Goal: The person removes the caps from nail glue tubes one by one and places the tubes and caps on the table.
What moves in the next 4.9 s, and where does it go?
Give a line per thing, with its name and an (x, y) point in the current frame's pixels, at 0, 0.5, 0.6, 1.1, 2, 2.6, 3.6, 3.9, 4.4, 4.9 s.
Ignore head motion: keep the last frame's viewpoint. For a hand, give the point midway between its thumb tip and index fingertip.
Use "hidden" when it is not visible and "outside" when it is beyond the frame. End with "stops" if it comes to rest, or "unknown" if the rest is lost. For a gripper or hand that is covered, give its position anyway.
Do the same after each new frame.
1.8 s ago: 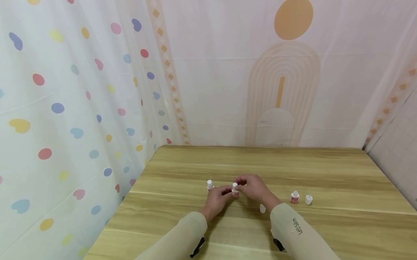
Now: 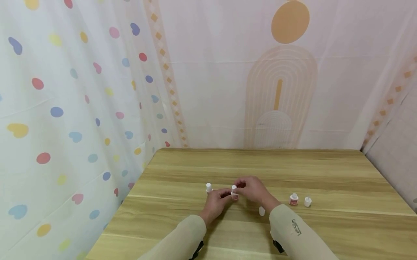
white nail glue brush cap: (234, 189) (234, 189) (233, 189) (234, 189) (234, 189) (234, 189) (234, 188) (234, 188) (235, 185) (237, 180)
right hand: (223, 189) (223, 188) (223, 188) (223, 189) (224, 187) (223, 187) (224, 188) (223, 187) (224, 185) (226, 180)

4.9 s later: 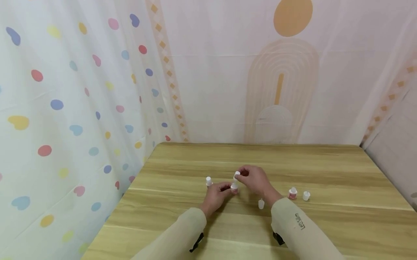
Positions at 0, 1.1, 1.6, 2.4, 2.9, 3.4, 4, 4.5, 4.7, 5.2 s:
white nail glue brush cap: (237, 175) (241, 174) (241, 174) (241, 173) (241, 171) stops
right hand: (226, 175) (230, 174) (230, 174) (230, 171) (230, 169) (231, 169) (232, 171) stops

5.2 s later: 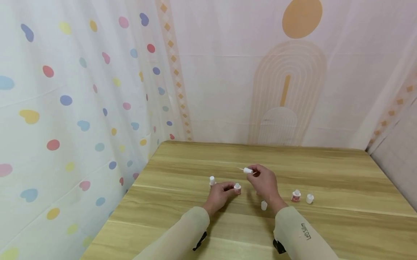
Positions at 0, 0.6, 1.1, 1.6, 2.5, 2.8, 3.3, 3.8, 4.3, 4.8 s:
white nail glue brush cap: (248, 170) (249, 170) (249, 168) (249, 169) (252, 168) (253, 168) (254, 168) stops
right hand: (237, 171) (238, 170) (238, 168) (239, 168) (242, 166) (243, 168) (243, 167) (245, 165) stops

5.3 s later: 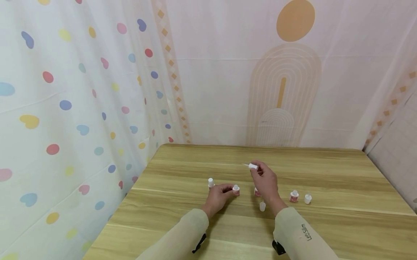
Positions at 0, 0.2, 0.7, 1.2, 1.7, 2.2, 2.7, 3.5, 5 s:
white nail glue brush cap: (253, 167) (253, 168) (253, 167) (256, 166) (255, 165) (255, 164) (252, 165) (240, 170) (235, 191)
right hand: (241, 165) (240, 166) (242, 164) (244, 163) (243, 163) (242, 162) (240, 163) (229, 170) (223, 192)

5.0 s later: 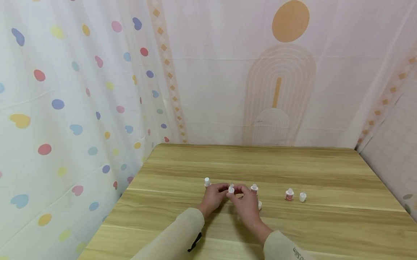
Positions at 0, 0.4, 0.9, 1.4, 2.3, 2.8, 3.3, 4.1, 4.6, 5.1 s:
white nail glue brush cap: (231, 190) (231, 196) (234, 200) (234, 202) stops
left hand: (222, 188) (223, 188) (224, 189) (224, 189) (223, 189) (216, 193) (202, 192) (192, 179) (195, 176) (195, 180)
right hand: (220, 191) (221, 196) (223, 201) (223, 202) (224, 203) (225, 193) (221, 184) (206, 184) (197, 189) (200, 180)

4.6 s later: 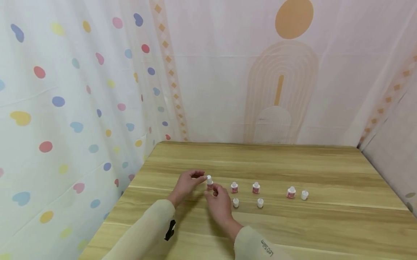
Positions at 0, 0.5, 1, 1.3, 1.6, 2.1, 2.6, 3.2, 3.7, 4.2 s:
left hand: (196, 174) (197, 178) (200, 181) stops
right hand: (199, 187) (202, 178) (201, 169) (202, 168) (201, 171) (199, 177) stops

